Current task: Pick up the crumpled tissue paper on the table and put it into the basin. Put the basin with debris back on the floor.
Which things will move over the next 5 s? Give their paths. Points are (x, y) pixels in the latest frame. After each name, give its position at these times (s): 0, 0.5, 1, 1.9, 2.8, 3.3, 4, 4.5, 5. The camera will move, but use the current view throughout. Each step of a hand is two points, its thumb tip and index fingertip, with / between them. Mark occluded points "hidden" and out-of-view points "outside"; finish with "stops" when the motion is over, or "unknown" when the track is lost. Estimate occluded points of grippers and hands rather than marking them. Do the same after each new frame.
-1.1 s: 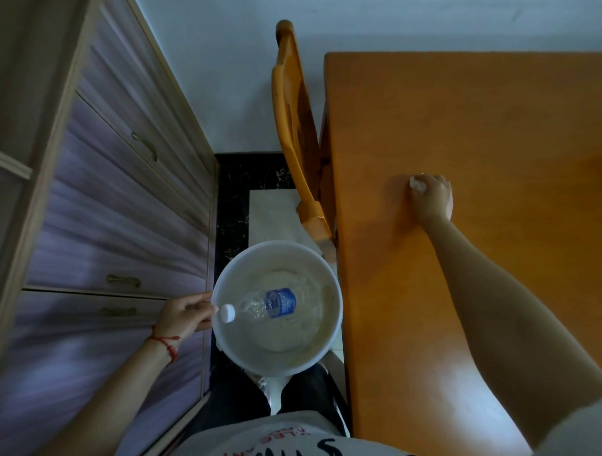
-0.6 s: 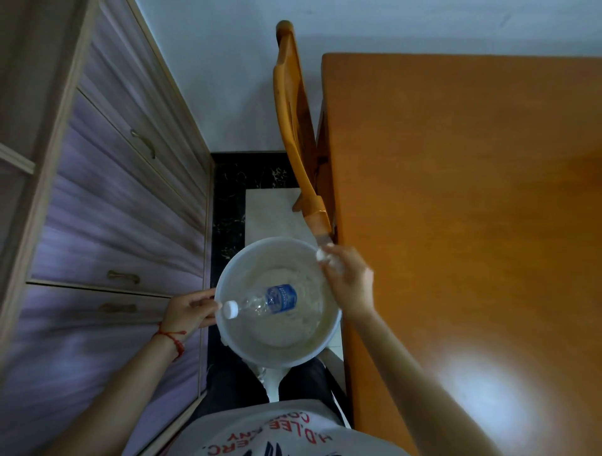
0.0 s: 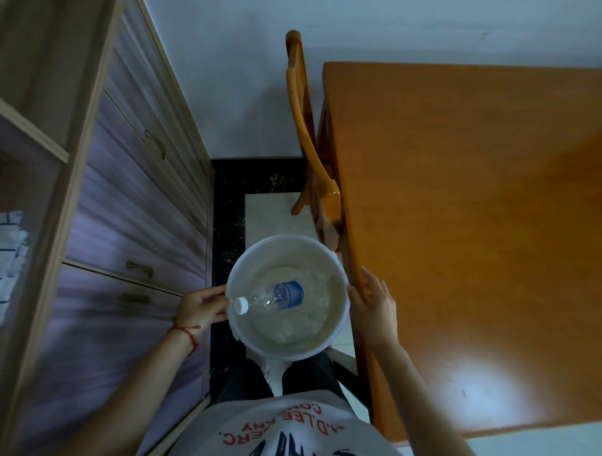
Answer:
translucent plastic basin with debris: (287, 297) (270, 341) (278, 441) outside outside outside outside outside outside
left hand: (229, 303)/(232, 288) (207, 347)/(210, 328) (206, 454)/(207, 429) outside outside outside outside outside outside
right hand: (349, 285)/(358, 267) (332, 340)/(334, 321) (348, 437)/(348, 409) outside outside outside outside outside outside

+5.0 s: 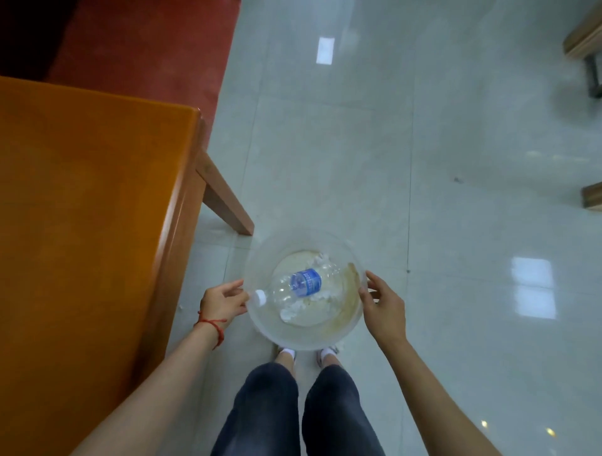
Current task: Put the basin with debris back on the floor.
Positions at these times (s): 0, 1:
translucent plastic basin with debris: (305, 290) (281, 258)
left hand: (250, 295)/(239, 281) (254, 265)/(248, 259)
right hand: (361, 281)/(361, 270) (310, 255)/(311, 248)

